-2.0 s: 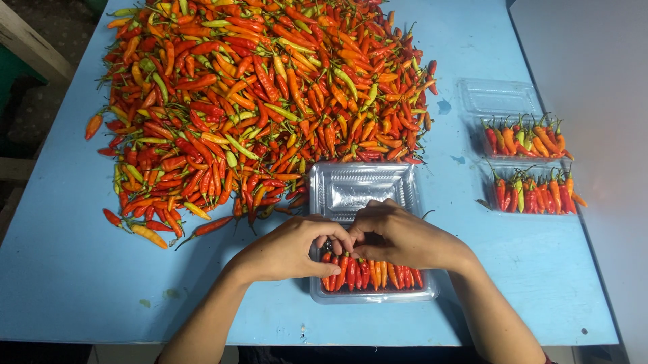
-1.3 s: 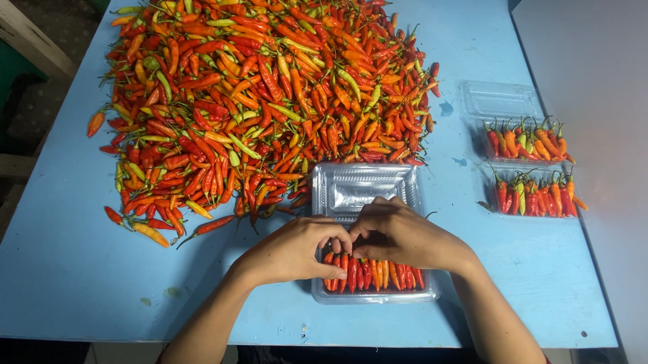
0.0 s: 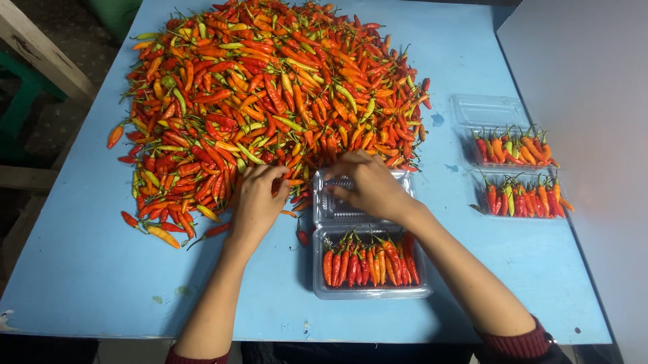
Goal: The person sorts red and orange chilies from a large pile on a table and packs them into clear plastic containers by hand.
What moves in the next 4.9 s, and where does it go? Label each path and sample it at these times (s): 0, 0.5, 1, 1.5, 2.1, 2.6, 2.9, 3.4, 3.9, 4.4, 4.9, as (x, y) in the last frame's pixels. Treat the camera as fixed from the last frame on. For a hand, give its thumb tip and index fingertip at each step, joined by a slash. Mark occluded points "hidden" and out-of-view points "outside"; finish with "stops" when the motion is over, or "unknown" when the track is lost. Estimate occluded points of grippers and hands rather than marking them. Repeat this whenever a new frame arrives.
orange chili: (295, 182) (292, 184) (283, 157) (321, 185) (360, 258) (369, 267) (370, 270) stops
yellow chili: hidden hidden (321, 159) (363, 175) (378, 231) (377, 257) (377, 264) (379, 266) stops
left hand: (285, 182)/(286, 171) (290, 190)/(286, 182) (286, 168)/(283, 163) (319, 194)/(315, 181) (362, 242)/(365, 233) (370, 248)/(372, 243) (371, 251)/(373, 244) (373, 258)/(371, 244) (372, 253)/(373, 242) (371, 246)/(373, 235) (370, 249)/(373, 244)
right hand: (329, 190)/(327, 177) (309, 183)/(314, 176) (336, 158)/(335, 161) (376, 183)/(372, 175) (384, 219)/(379, 212) (379, 249)/(375, 245) (381, 254)/(377, 252) (377, 257)/(378, 252) (375, 256)/(379, 252) (381, 257)/(385, 245) (372, 254)/(384, 242)

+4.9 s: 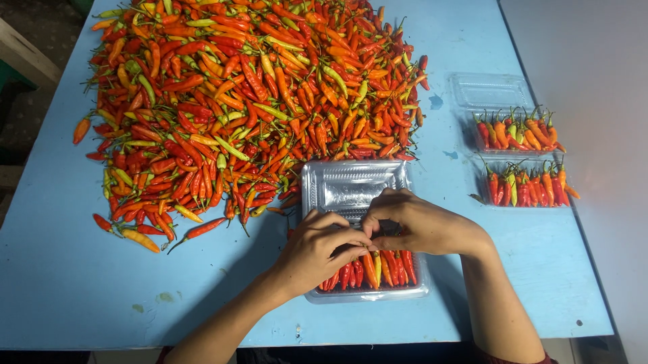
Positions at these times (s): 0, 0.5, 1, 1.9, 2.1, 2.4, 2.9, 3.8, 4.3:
red-orange chili: hidden hidden hidden hidden hidden (314, 136) (365, 202) (361, 273) (365, 274)
light orange chili: hidden hidden hidden hidden hidden hidden (383, 194) (384, 267) (384, 266)
left hand: (364, 249)/(366, 243) (356, 237)/(363, 229) (335, 207)/(340, 200) (321, 140)/(318, 120) (318, 144)/(317, 119) (315, 145)/(312, 123) (367, 216)/(366, 182) (367, 259)/(366, 256) (361, 259)/(365, 259)
right hand: (366, 255)/(379, 242) (364, 238)/(378, 232) (376, 183)/(375, 179) (331, 138)/(333, 128) (329, 146)/(330, 128) (330, 140)/(335, 130) (397, 192)/(391, 173) (381, 256)/(380, 250) (379, 252)/(374, 249)

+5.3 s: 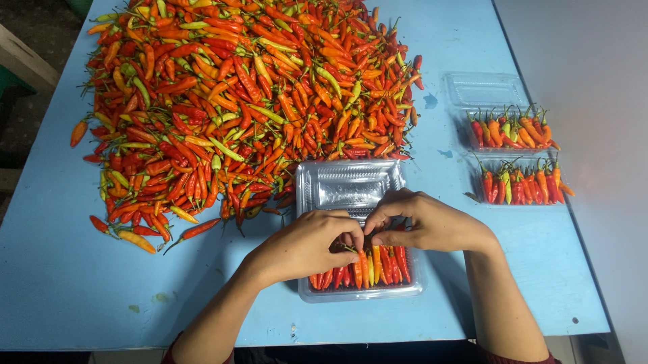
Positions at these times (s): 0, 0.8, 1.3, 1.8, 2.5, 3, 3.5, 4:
deep orange chili: hidden hidden hidden hidden hidden hidden (283, 156) (368, 239)
curved red chili: hidden hidden hidden hidden hidden hidden (334, 150) (393, 225)
left hand: (352, 259)/(353, 252) (351, 250)/(352, 240) (352, 253)/(353, 251) (365, 238)/(358, 237) (278, 150)/(276, 137) (280, 155)/(274, 139) (292, 155)/(290, 144) (368, 223)/(365, 209)
right hand: (370, 248)/(372, 239) (370, 243)/(371, 239) (372, 244)/(368, 240) (371, 242)/(370, 239) (345, 177)/(334, 168) (330, 159)/(324, 153) (359, 146)/(349, 141) (408, 220)/(406, 210)

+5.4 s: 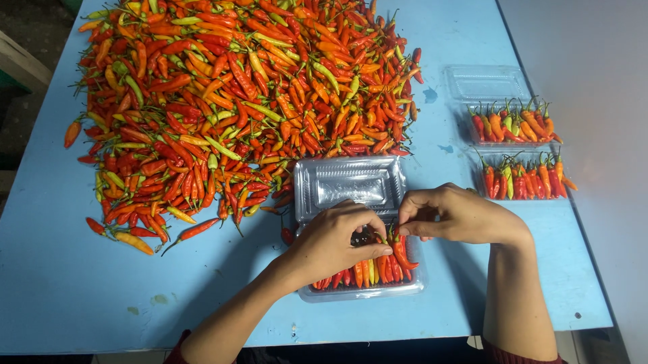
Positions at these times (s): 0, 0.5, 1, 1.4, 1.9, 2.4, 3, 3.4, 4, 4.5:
left hand: (387, 249)/(387, 237) (389, 248)/(389, 231) (387, 247)/(388, 234) (390, 248)/(394, 220) (389, 241)/(393, 227) (389, 239)/(382, 233) (284, 149)/(281, 140) (288, 149)/(279, 139) (281, 147)/(280, 142) (328, 215)/(334, 210)
right hand: (402, 233)/(411, 231) (399, 234)/(407, 233) (409, 247)/(411, 243) (410, 248)/(410, 236) (414, 245)/(406, 239) (414, 244)/(404, 229) (355, 163)/(351, 157) (309, 143)/(321, 139) (307, 152)/(316, 135) (348, 147)/(344, 139)

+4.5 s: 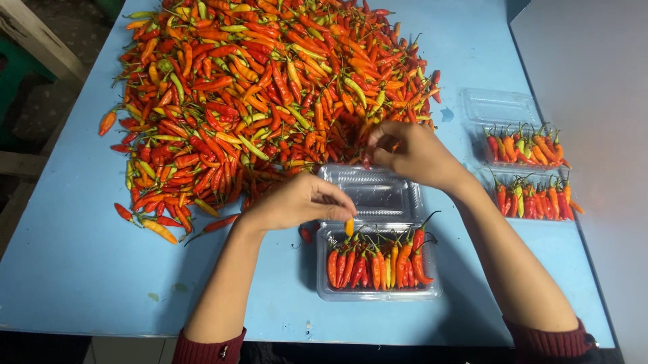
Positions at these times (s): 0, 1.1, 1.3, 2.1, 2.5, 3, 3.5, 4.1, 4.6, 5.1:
yellow-orange chili: (349, 226) (355, 268) stops
small red chili: (368, 159) (366, 270) stops
left hand: (353, 216)/(357, 212) (357, 259)/(355, 249) (358, 263)/(355, 254) (359, 226)/(353, 222) (332, 174)/(325, 162) (332, 170)/(333, 165) (325, 217)/(326, 205) (326, 223)/(325, 221) (323, 222)/(327, 219) (318, 253)/(319, 226)
right hand: (372, 155)/(369, 147) (368, 258)/(375, 250) (368, 262)/(382, 253) (384, 239)/(389, 236) (428, 185)/(421, 175) (416, 183)/(418, 164) (430, 202)/(417, 196) (435, 224)/(428, 222) (436, 222)/(430, 222) (440, 264)/(439, 229)

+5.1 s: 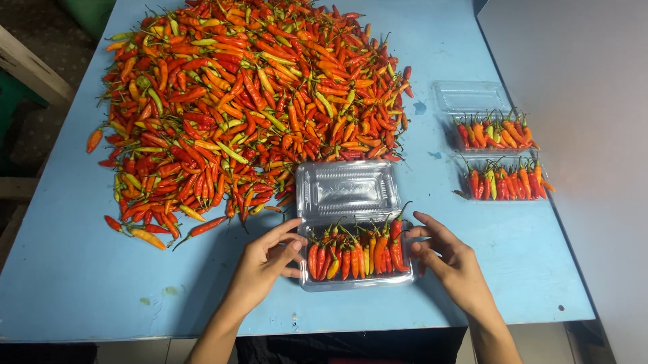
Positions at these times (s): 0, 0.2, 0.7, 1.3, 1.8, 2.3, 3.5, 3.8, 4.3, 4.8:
clear plastic clamshell container: (352, 224) (354, 225) (393, 191) (490, 55) (471, 79) (469, 84) (451, 73) stops
left hand: (298, 245)/(300, 221) (303, 248)/(302, 217) (333, 226)/(327, 180) (435, 81)/(424, 53) (436, 103)/(426, 87) (441, 101)/(431, 90) (284, 153)/(289, 145) (276, 154)/(279, 145) (293, 159)/(288, 150) (286, 151)/(287, 148)
right hand: (417, 248)/(415, 215) (417, 245)/(416, 211) (453, 217)/(450, 181) (552, 63)/(563, 43) (521, 92)/(515, 71) (514, 93)/(520, 76) (388, 130)/(378, 117) (358, 151)/(346, 140) (294, 146)/(293, 135) (330, 139)/(325, 135)

